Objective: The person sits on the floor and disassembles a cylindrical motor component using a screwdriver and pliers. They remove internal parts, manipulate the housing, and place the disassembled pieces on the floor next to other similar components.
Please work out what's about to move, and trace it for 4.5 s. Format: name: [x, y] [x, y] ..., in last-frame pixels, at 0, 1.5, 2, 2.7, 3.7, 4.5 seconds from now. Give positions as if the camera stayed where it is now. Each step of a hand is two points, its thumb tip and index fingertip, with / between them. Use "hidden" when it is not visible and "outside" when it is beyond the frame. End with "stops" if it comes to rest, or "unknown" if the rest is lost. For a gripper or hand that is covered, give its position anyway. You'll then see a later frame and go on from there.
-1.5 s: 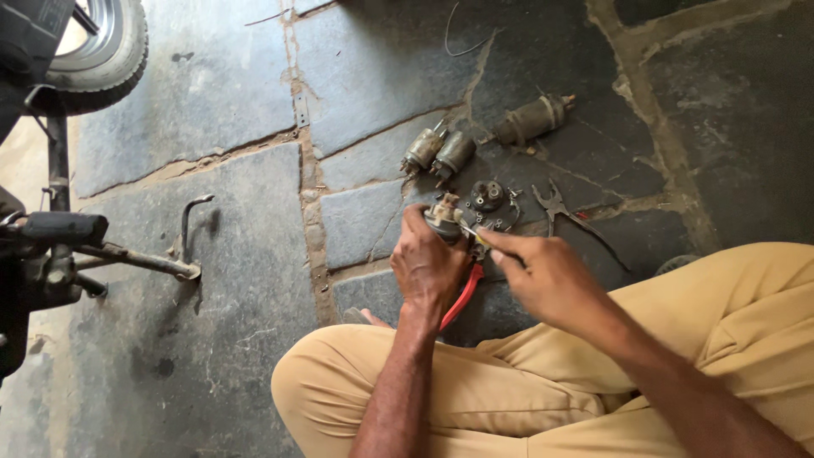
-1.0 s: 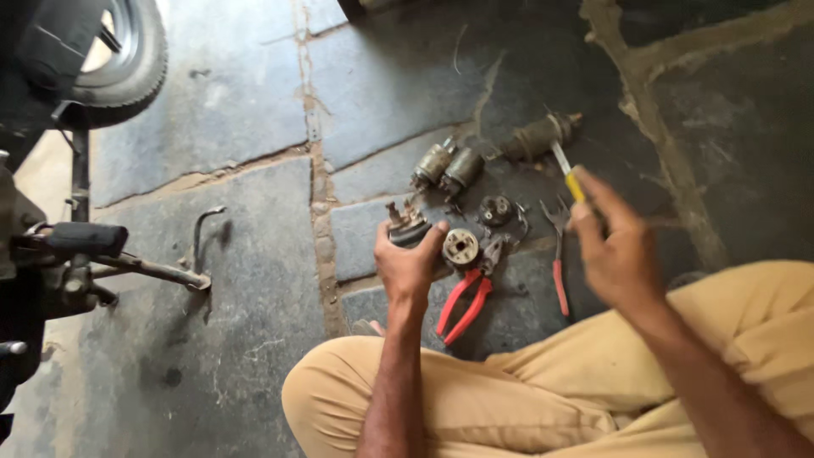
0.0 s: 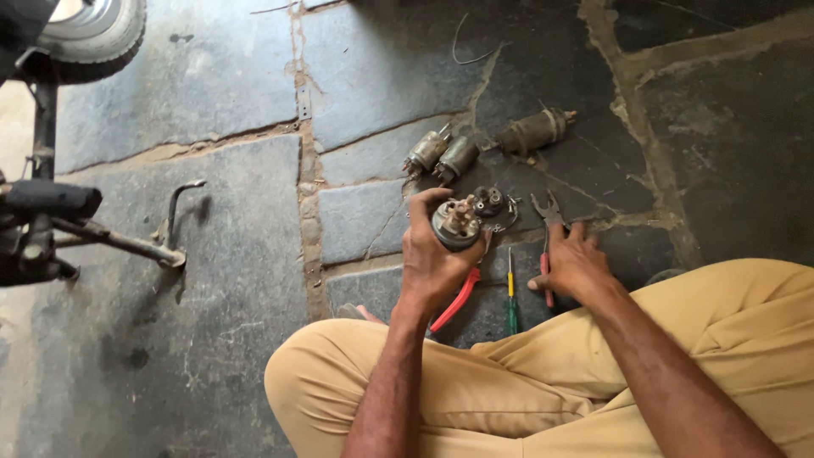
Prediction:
grey cylindrical starter solenoid with flange: [455, 225] [437, 261] [440, 262] [411, 257] [409, 202] [419, 220]
dark steel pliers with one worn red grip: [557, 232] [443, 279] [438, 281] [425, 264] [434, 205] [452, 206]
left hand: [487, 233]/[446, 194] [431, 258]/[449, 246] [438, 255]/[446, 252] [411, 257]/[420, 245] [436, 193]/[393, 170] [434, 230]/[423, 189]
right hand: [532, 288]/[558, 226] [519, 315]/[509, 319] [503, 313]/[515, 319] [514, 285]/[502, 274] [494, 263]/[490, 227] [543, 236]/[502, 191]

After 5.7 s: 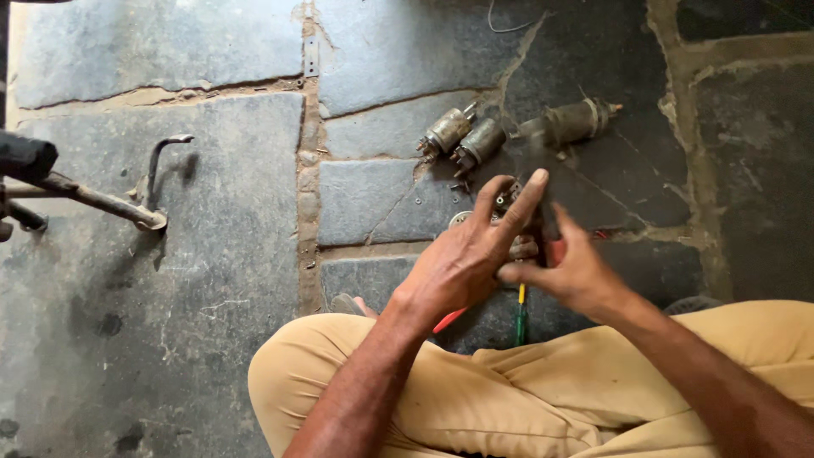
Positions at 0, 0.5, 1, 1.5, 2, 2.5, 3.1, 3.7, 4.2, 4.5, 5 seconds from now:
grey cylindrical starter solenoid with flange: [511, 244] [538, 202] [460, 198] [408, 191] [416, 194] [415, 196] [419, 201] [405, 197] [402, 198] [410, 196] [411, 197]
dark steel pliers with one worn red grip: [547, 210] [609, 187] [554, 213] [474, 294] [476, 292] [486, 278] [482, 286] [469, 287] [469, 288] [479, 273] [474, 291]
left hand: [500, 272]/[535, 177] [534, 266]/[449, 156] [449, 181]/[475, 168] [373, 160]/[412, 164] [385, 163]/[427, 165] [401, 160]/[423, 170] [393, 166]/[424, 167] [383, 169]/[415, 167] [375, 170]/[410, 166] [383, 167]/[411, 166] [378, 166]/[417, 165]
right hand: [513, 267]/[523, 207] [587, 199]/[565, 209] [540, 247]/[513, 225] [503, 326]/[458, 324] [509, 317]/[463, 324] [494, 314]/[483, 287] [488, 322]/[472, 296] [493, 321]/[461, 306] [495, 320]/[469, 320] [496, 309]/[490, 268] [513, 318]/[462, 333]

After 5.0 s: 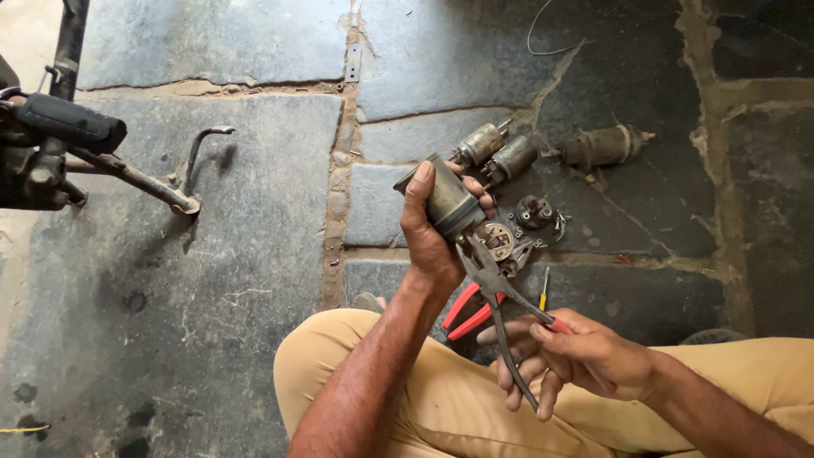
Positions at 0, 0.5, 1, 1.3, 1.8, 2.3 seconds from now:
grey cylindrical starter solenoid with flange: [446, 200] [450, 197] [444, 199] [427, 195] [499, 231] [502, 234]
dark steel pliers with one worn red grip: [502, 295] [511, 287] [520, 276] [609, 214] [626, 245] [626, 245]
left hand: [419, 168]/[455, 170] [435, 168]/[458, 172] [427, 166]/[443, 167] [399, 167]/[438, 172] [516, 220]/[494, 207] [560, 239]/[504, 207]
right hand: [538, 325]/[484, 338] [517, 325]/[507, 302] [549, 303]/[536, 259] [603, 245]/[627, 241] [548, 252]/[549, 233] [547, 258]/[557, 242]

